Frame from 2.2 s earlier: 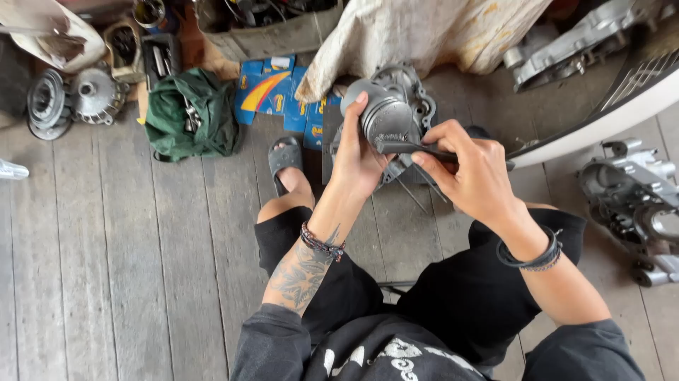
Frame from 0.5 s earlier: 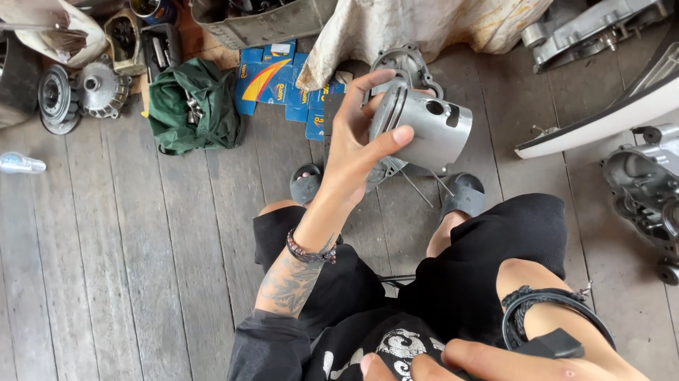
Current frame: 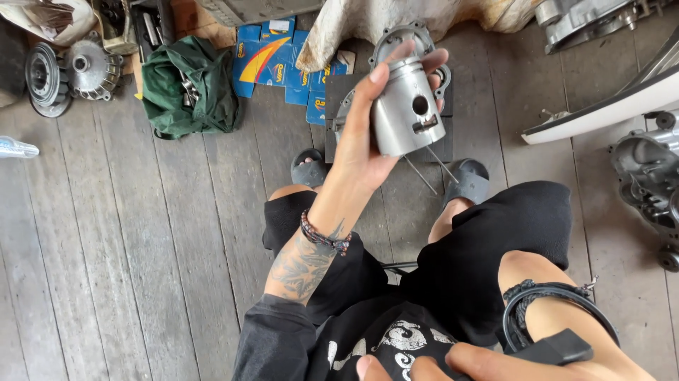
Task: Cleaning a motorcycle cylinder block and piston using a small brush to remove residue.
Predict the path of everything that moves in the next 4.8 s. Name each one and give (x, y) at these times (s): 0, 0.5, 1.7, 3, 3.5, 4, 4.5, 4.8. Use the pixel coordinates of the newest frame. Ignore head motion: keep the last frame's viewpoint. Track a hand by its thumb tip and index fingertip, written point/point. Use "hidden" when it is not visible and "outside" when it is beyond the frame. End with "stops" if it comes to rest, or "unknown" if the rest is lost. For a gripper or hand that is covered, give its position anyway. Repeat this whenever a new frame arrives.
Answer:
silver metal piston: (406, 108) (422, 103) (392, 110) (396, 122) (398, 125) (397, 119) stops
small black-handled wire brush: (562, 339) (583, 351) (470, 138) (479, 138) (494, 126) (483, 124) (485, 130) (483, 130)
left hand: (385, 69)/(416, 46) (405, 63)/(431, 50) (382, 76)/(396, 53) (397, 86)/(404, 63) (401, 93)/(404, 66) (403, 87)/(404, 62) (403, 90)/(409, 64) (401, 85)/(406, 62)

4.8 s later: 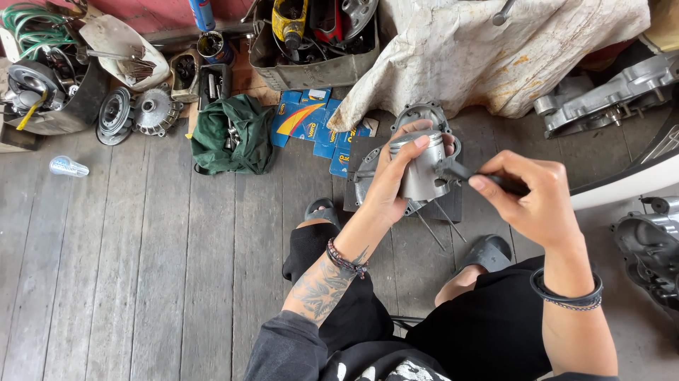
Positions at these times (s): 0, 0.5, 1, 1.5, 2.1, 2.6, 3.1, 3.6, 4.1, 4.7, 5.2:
silver metal piston: (421, 166) (422, 168) (428, 176) (434, 174) (439, 169) (439, 167) (438, 167) (431, 162) (423, 161) (436, 168) (432, 170)
small black-handled wire brush: (490, 181) (497, 171) (491, 183) (508, 167) (511, 166) (506, 174) (511, 167) (510, 167) (506, 167) (509, 166) (505, 172)
left hand: (427, 140)/(430, 126) (433, 145)/(432, 126) (439, 153)/(446, 131) (457, 165)/(454, 138) (469, 186)/(444, 122) (473, 192)/(439, 117) (474, 192)/(436, 115) (472, 177)/(436, 125) (464, 175)/(429, 125) (460, 175)/(436, 118) (432, 147)/(434, 119)
right hand: (472, 177)/(484, 186) (478, 166)/(493, 179) (472, 185)/(483, 179) (482, 176)/(492, 168) (488, 174)/(500, 168) (483, 178)/(493, 169) (486, 174)/(500, 168) (484, 167)/(502, 166) (485, 165)/(502, 166) (487, 165)/(506, 167) (480, 174)/(500, 173)

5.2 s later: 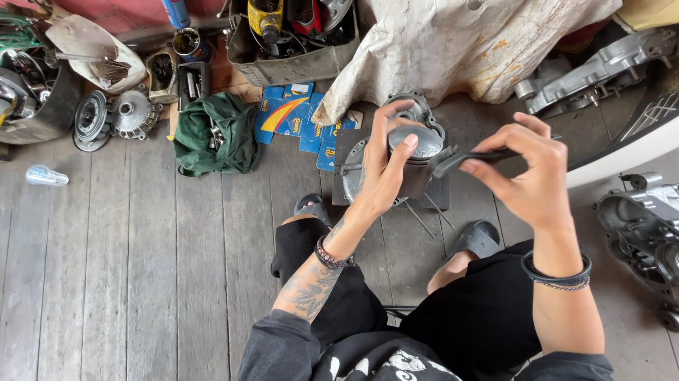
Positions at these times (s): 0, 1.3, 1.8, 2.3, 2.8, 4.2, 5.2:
silver metal piston: (413, 159) (396, 151) (393, 152) (394, 151) (400, 146) (425, 118) (420, 123)
small black-handled wire brush: (485, 157) (458, 181) (470, 167) (453, 183) (482, 160) stops
left hand: (411, 135)/(412, 106) (395, 127)/(389, 104) (398, 130)/(388, 107) (410, 133)/(392, 104) (400, 126)/(389, 100) (398, 126)/(406, 124) (411, 133)/(401, 113)
right hand: (461, 160)/(480, 158) (441, 177)/(451, 180) (447, 167)/(457, 170) (438, 180)/(447, 181) (460, 156)/(471, 161) (456, 149)/(465, 155) (454, 155)/(464, 159)

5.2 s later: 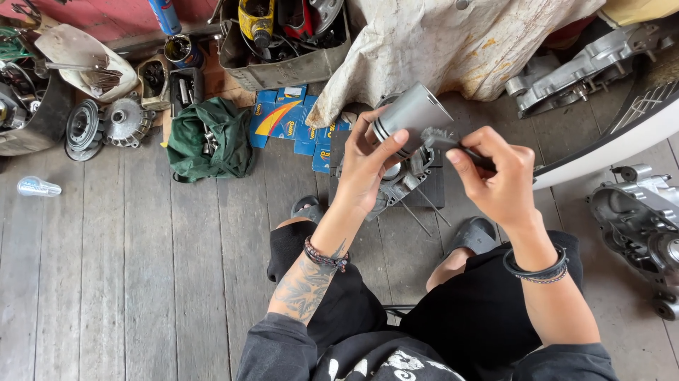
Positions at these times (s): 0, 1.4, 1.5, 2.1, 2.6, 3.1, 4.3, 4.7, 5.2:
small black-handled wire brush: (473, 155) (467, 157) (461, 160) (453, 165) (472, 157) (466, 160) (457, 162) (466, 156) (453, 166)
left hand: (403, 132)/(392, 112) (396, 126)/(392, 119) (398, 126)/(391, 118) (383, 118)/(395, 118) (370, 112)/(411, 128) (378, 122)/(395, 114) (377, 128)/(394, 123) (382, 127)/(398, 125) (382, 125)/(397, 124)
right hand: (447, 152)/(456, 156) (449, 150)/(457, 157) (440, 157)/(450, 160) (431, 160)/(441, 165) (453, 152)/(462, 157) (444, 160)/(455, 161) (431, 168)/(441, 161) (442, 162)/(455, 156) (432, 171)/(442, 162)

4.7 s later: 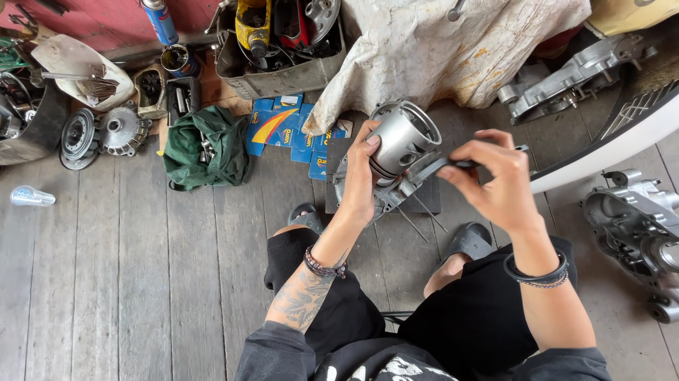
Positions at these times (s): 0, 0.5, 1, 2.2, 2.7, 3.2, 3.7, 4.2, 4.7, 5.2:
silver metal piston: (402, 139) (405, 140) (404, 136) (403, 138) (409, 144) (416, 151) stops
small black-handled wire brush: (460, 163) (448, 173) (474, 156) (479, 161) (482, 157) (482, 165) (492, 161) (489, 163) (483, 166) (485, 170)
left hand: (378, 136)/(394, 133) (378, 134)/(393, 133) (377, 134)/(394, 134) (378, 137)/(392, 132) (413, 159)/(408, 122) (433, 186)/(417, 114) (432, 184)/(421, 119) (431, 185)/(419, 118) (431, 184)/(418, 117) (424, 185)/(424, 126)
right hand: (438, 169)/(450, 163) (427, 178)/(437, 169) (454, 158)/(465, 155) (458, 155)/(464, 161) (465, 160)/(468, 156) (454, 184)/(471, 166) (466, 187)/(480, 168) (462, 188)/(481, 167) (459, 188)/(478, 169) (462, 191)/(479, 174)

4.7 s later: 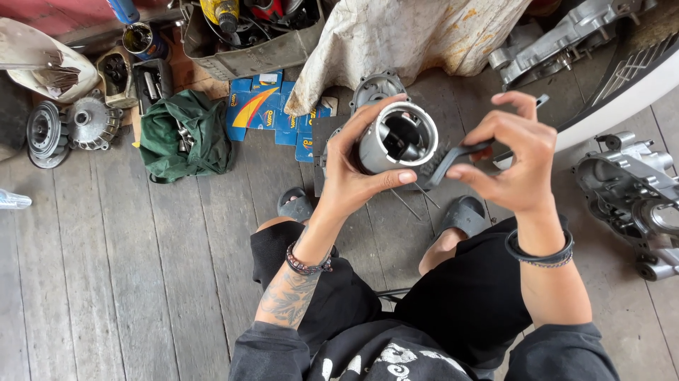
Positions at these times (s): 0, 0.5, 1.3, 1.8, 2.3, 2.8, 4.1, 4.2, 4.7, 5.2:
small black-handled wire brush: (473, 148) (475, 153) (482, 144) (483, 138) (482, 139) (467, 145) (475, 147) (480, 143) (470, 153) (460, 153)
left hand: (416, 174)/(399, 98) (409, 177)/(407, 107) (417, 172)/(401, 102) (415, 170)/(399, 100) (411, 174)/(397, 102) (414, 170)/(394, 98) (418, 177)/(400, 101) (418, 175)/(400, 99) (414, 170)/(400, 101) (398, 156)/(392, 96)
right hand: (449, 174)/(469, 151) (452, 177)/(470, 156) (452, 170)/(473, 149) (456, 163)/(476, 144) (452, 164)/(474, 145) (435, 168)/(456, 150) (440, 157)/(462, 149) (444, 151)/(465, 146) (434, 167)/(458, 156) (427, 167)/(454, 155)

